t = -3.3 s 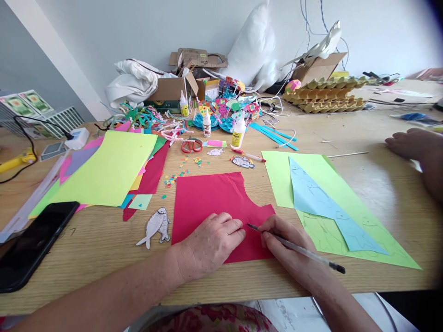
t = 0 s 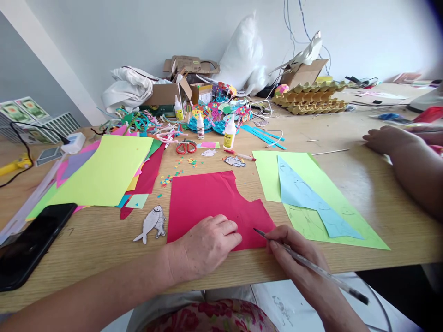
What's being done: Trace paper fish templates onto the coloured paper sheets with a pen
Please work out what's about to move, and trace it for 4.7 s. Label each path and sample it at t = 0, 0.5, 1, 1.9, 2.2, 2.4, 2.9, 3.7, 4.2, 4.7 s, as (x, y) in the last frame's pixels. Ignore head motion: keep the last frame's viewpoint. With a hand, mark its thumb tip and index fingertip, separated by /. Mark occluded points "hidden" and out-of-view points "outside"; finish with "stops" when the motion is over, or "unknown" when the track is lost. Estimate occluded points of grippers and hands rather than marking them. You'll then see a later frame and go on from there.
grey pen with black end: (309, 265) (300, 263) (297, 262) (297, 262) (305, 267) (307, 267) (302, 262) (307, 267) (301, 263) (298, 261)
left hand: (231, 244)/(236, 244) (241, 264)/(249, 248) stops
right hand: (270, 240)/(267, 245) (266, 241)/(263, 245) (265, 240)/(262, 244) (265, 241)/(262, 245) (271, 246)/(269, 252) (273, 248)/(271, 255) (267, 241)/(263, 245) (273, 248)/(272, 255) (268, 242)/(265, 247) (267, 240)/(264, 246)

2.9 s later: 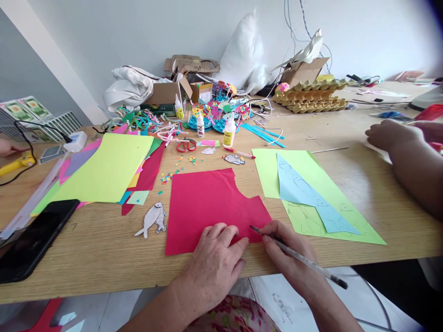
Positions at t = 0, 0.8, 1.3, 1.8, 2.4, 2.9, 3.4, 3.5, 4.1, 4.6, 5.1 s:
grey pen with black end: (298, 255) (304, 259) (298, 256) (295, 255) (307, 260) (309, 261) (299, 258) stops
right hand: (265, 235)/(261, 239) (271, 242)/(269, 248) (266, 237)/(263, 242) (265, 235)/(262, 240) (273, 244)/(271, 250) (271, 242)/(270, 248) (264, 239)/(263, 244) stops

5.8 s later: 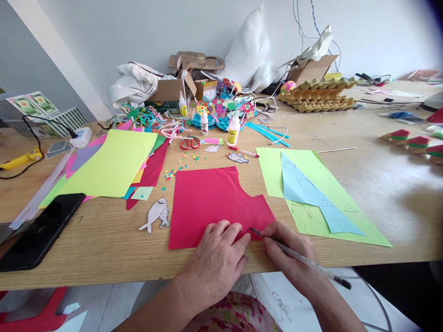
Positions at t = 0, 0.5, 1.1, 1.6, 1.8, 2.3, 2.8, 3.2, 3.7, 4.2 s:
grey pen with black end: (300, 257) (300, 257) (301, 256) (301, 256) (301, 256) (300, 256) (319, 261) (312, 262) (273, 194) (231, 157)
left hand: (245, 253)/(251, 236) (247, 253)/(252, 236) (245, 254)/(252, 236) (245, 254)/(251, 237) (245, 254)/(251, 236) (245, 254)/(251, 237) (245, 254)/(253, 237) (206, 238)/(218, 226) (181, 245)/(191, 244) (183, 253)/(201, 251)
right hand: (267, 238)/(265, 244) (266, 238)/(265, 244) (267, 238)/(266, 244) (267, 237)/(265, 243) (267, 237)/(265, 243) (266, 236)/(265, 242) (279, 232)/(278, 237) (280, 232)/(271, 226) (268, 184)/(249, 174) (236, 171)/(231, 163)

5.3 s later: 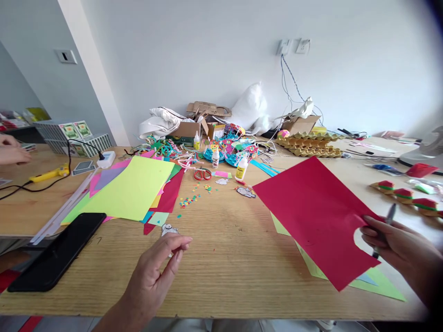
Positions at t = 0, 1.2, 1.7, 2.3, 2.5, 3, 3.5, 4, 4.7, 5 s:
grey pen with black end: hidden hidden (255, 184) (219, 218) (210, 230) (210, 229) (213, 228) (235, 201) (250, 199) (244, 195)
pair of white paper fish templates: (169, 231) (169, 231) (169, 231) (169, 231) (169, 231) (171, 240) (173, 238) (221, 212) (232, 199) (230, 198)
left hand: (179, 252)/(192, 243) (191, 262)/(213, 262) (171, 233)/(185, 232) (160, 251)/(176, 236) (167, 247)/(178, 236) (166, 245)/(172, 233) (171, 240)/(172, 233) (220, 218)/(221, 213) (191, 198)/(194, 192) (158, 207)/(165, 196)

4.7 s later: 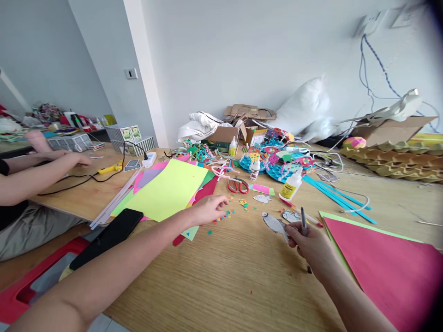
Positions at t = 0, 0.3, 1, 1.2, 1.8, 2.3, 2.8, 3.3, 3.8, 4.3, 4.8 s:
grey pen with black end: (305, 232) (295, 223) (283, 229) (282, 230) (279, 231) (276, 233) (274, 231) (276, 236) stops
left hand: (224, 214)/(228, 207) (189, 216)/(197, 206) (159, 227)/(174, 215) (164, 224)/(173, 216) (170, 220)/(179, 214) (173, 224)/(176, 218) (169, 218)/(180, 218) (168, 212)/(172, 213) (161, 195)/(161, 195) (170, 194)/(170, 189) (172, 222)/(182, 210)
right hand: (284, 224)/(285, 233) (284, 226)/(280, 225) (275, 233)/(272, 233) (275, 234)/(271, 232) (273, 237)/(268, 235) (273, 239)/(267, 237) (274, 239)/(265, 238) (275, 240)/(267, 241) (271, 242)/(266, 243) stops

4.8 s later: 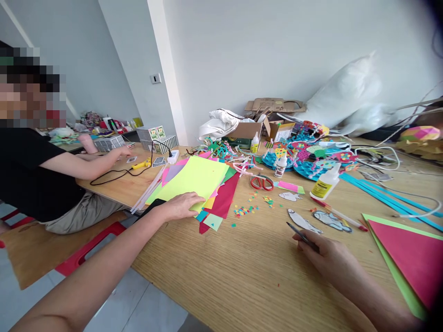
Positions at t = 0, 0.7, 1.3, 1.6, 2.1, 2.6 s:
yellow paper sheet: (194, 182) (194, 182) (194, 182) (195, 181) (195, 175) (191, 162)
left hand: (197, 213)/(206, 203) (197, 213)/(204, 204) (191, 205)/(204, 201) (190, 199)/(194, 197) (187, 182)/(186, 184) (176, 155)/(176, 155)

